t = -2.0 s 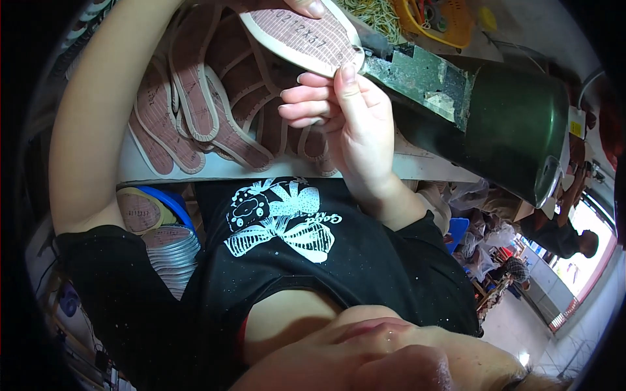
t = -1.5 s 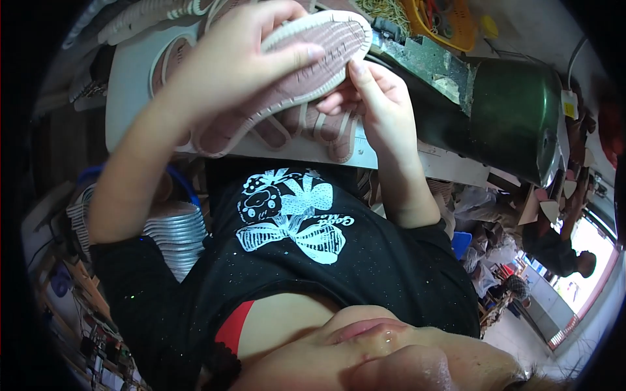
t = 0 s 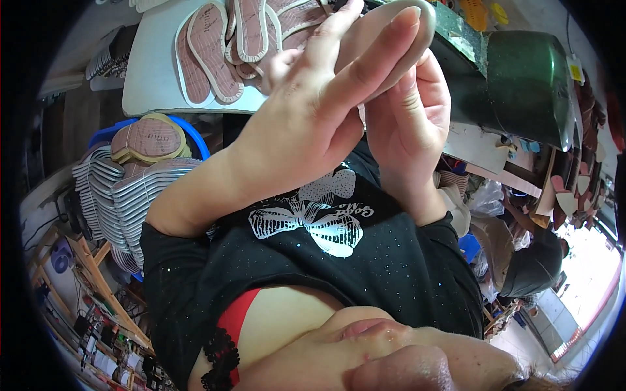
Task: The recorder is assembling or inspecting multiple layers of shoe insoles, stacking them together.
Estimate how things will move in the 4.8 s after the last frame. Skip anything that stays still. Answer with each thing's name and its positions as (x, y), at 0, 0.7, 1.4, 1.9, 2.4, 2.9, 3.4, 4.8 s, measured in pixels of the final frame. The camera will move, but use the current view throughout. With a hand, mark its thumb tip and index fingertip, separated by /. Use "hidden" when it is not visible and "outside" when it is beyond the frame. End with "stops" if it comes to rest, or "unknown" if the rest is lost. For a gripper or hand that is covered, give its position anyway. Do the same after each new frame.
pink insole with beige trim: (372, 54) (370, 59) (356, 46) (363, 44) (348, 35) (340, 38) (334, 44) outside
left hand: (368, 91)/outside (406, 82)/outside (371, 113)/outside (363, 114)/outside (351, 104)/outside (345, 103)/outside (363, 91)/outside outside
right hand: (407, 67)/(390, 56) (399, 49)/(375, 40) (383, 39)/(366, 34) (398, 47)/(386, 43) (397, 39)/(377, 26) (384, 54)/(360, 21) (376, 54)/(360, 15) (357, 39)/(337, 35)

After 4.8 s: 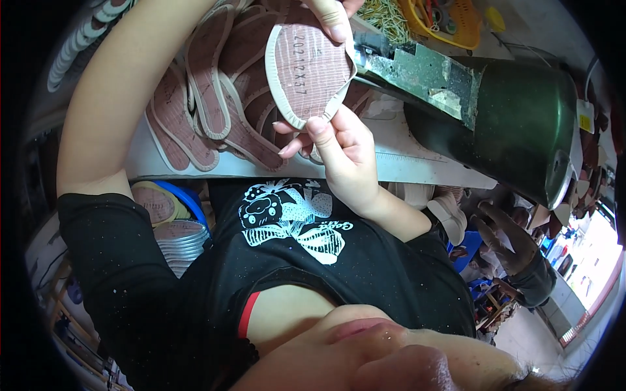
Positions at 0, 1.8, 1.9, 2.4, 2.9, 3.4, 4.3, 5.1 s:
pink insole with beige trim: (308, 54) (280, 50) (272, 58) (237, 165) (239, 162) (243, 146) (281, 35) (224, 174)
left hand: (339, 42)/(327, 25) (297, 17)/(270, 23) (289, 25)/(264, 32) (286, 144)/(316, 115) (290, 111)/(303, 100) (271, 112)/(292, 86) (295, 17)/(273, 21) (206, 162)/(200, 128)
right hand: (314, 119)/(294, 110) (359, 82)/(332, 94) (350, 92)/(326, 102) (327, 142)/(332, 117) (323, 114)/(318, 108) (325, 151)/(320, 132) (361, 68)/(316, 88) (258, 167)/(250, 170)

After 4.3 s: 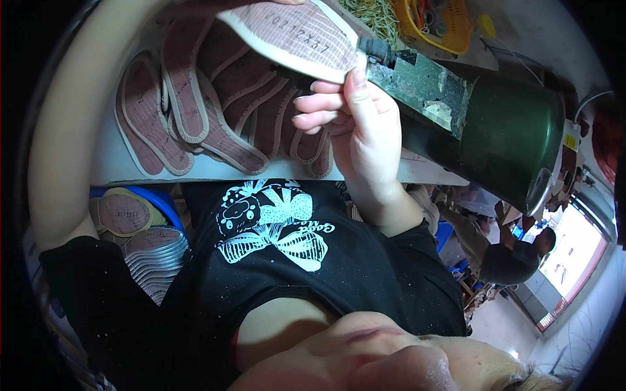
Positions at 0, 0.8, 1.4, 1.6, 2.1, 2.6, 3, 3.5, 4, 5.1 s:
pink insole with beige trim: (284, 29) (210, 199) (224, 101) (223, 79) (234, 90) stops
pink insole with white trim: (134, 142) (134, 142) (134, 142) (137, 140) (83, 186) (247, 258) (302, 250) (306, 245) (330, 198) (342, 41)
left hand: (299, 10)/(273, 12) (196, 166)/(190, 128) (161, 88)/(140, 79) (135, 86)/(138, 86) (65, 127)/(71, 113) (240, 137)/(264, 99) (295, 139)/(310, 105) (310, 118)/(292, 42) (294, 54)/(286, 27) outside
right hand: (362, 72)/(311, 87) (249, 169)/(239, 170) (236, 158)/(217, 125) (221, 132)/(211, 91) (240, 166)/(233, 143) (299, 203)/(274, 166) (305, 191)/(296, 177) (307, 160)/(296, 152) (314, 97)/(312, 106) (326, 64)/(295, 53)

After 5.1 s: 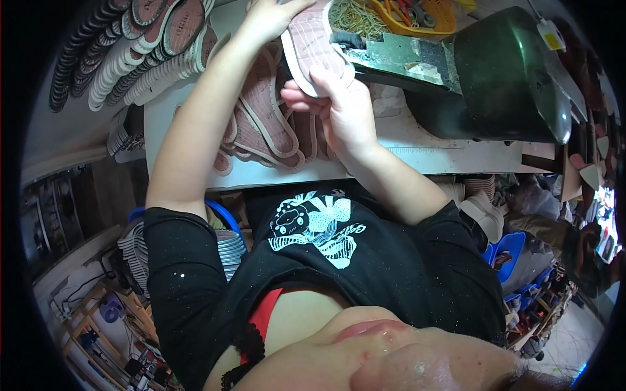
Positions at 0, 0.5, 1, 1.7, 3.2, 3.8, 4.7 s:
pink insole with white trim: (311, 39) (285, 48) (268, 57) (305, 115) (306, 53) (283, 54) (308, 100)
left hand: (307, 14)/(310, 8) (314, 44)/(296, 43) (321, 39)/(295, 45) (329, 50)/(317, 77) (312, 46)/(321, 29) (302, 46)/(287, 42) (321, 59)/(299, 80)
right hand: (326, 68)/(305, 69) (334, 55)/(309, 69) (338, 54)/(311, 74) (336, 68)/(321, 75) (322, 66)/(303, 74) (333, 60)/(306, 72) (312, 109)/(310, 93)

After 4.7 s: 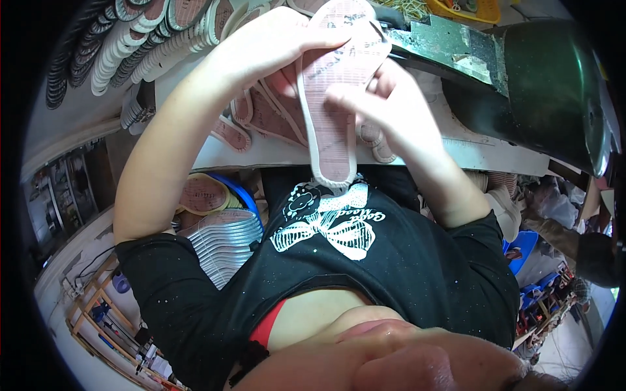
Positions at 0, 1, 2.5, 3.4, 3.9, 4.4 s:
pink insole with white trim: (333, 83) (301, 36) (272, 177) (279, 88) (282, 83) (288, 70)
left hand: (349, 38)/(322, 59) outside (221, 131)/(234, 88) (320, 127)/(314, 123) (319, 115)/(321, 110) (326, 103)/(328, 101)
right hand: (338, 96)/(335, 75) (319, 63)/(308, 93) (336, 201)/(319, 209) (339, 134)/(352, 130) (340, 114)/(347, 114) (346, 102)/(358, 100)

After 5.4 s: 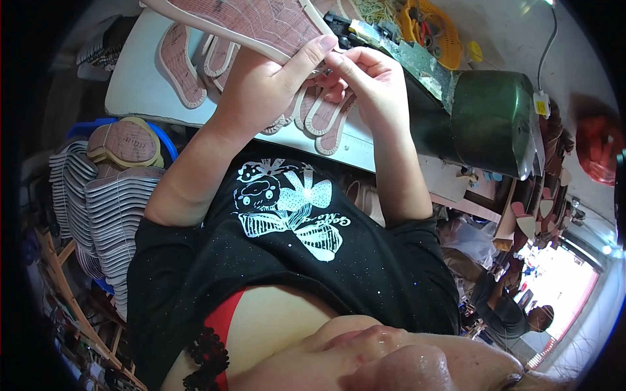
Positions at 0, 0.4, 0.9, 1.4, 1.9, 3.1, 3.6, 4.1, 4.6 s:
pink insole with white trim: (269, 22) (270, 26) (301, 19) (356, 20) (352, 36) (241, 24) (257, 42) (241, 37) hidden
pink insoles with beige trim, small bunch: hidden hidden hidden hidden hidden (334, 95) (339, 115) (283, 63) (266, 36)
left hand: (328, 47)/(335, 44) (324, 48)/(325, 46) (333, 40)/(338, 48) (370, 4)/(367, 10) outside/(359, 1) (254, 36)/(248, 32) (254, 51)/(235, 26) (235, 59)/(220, 36) (253, 78)/(254, 62)
right hand: (334, 58)/(327, 66) (340, 66)/(336, 74) (332, 77)/(311, 77) (355, 50)/(335, 44) (350, 43)/(333, 36) (331, 116)/(351, 108) (340, 124)/(351, 107) (301, 98)/(306, 86) (257, 72)/(280, 37)

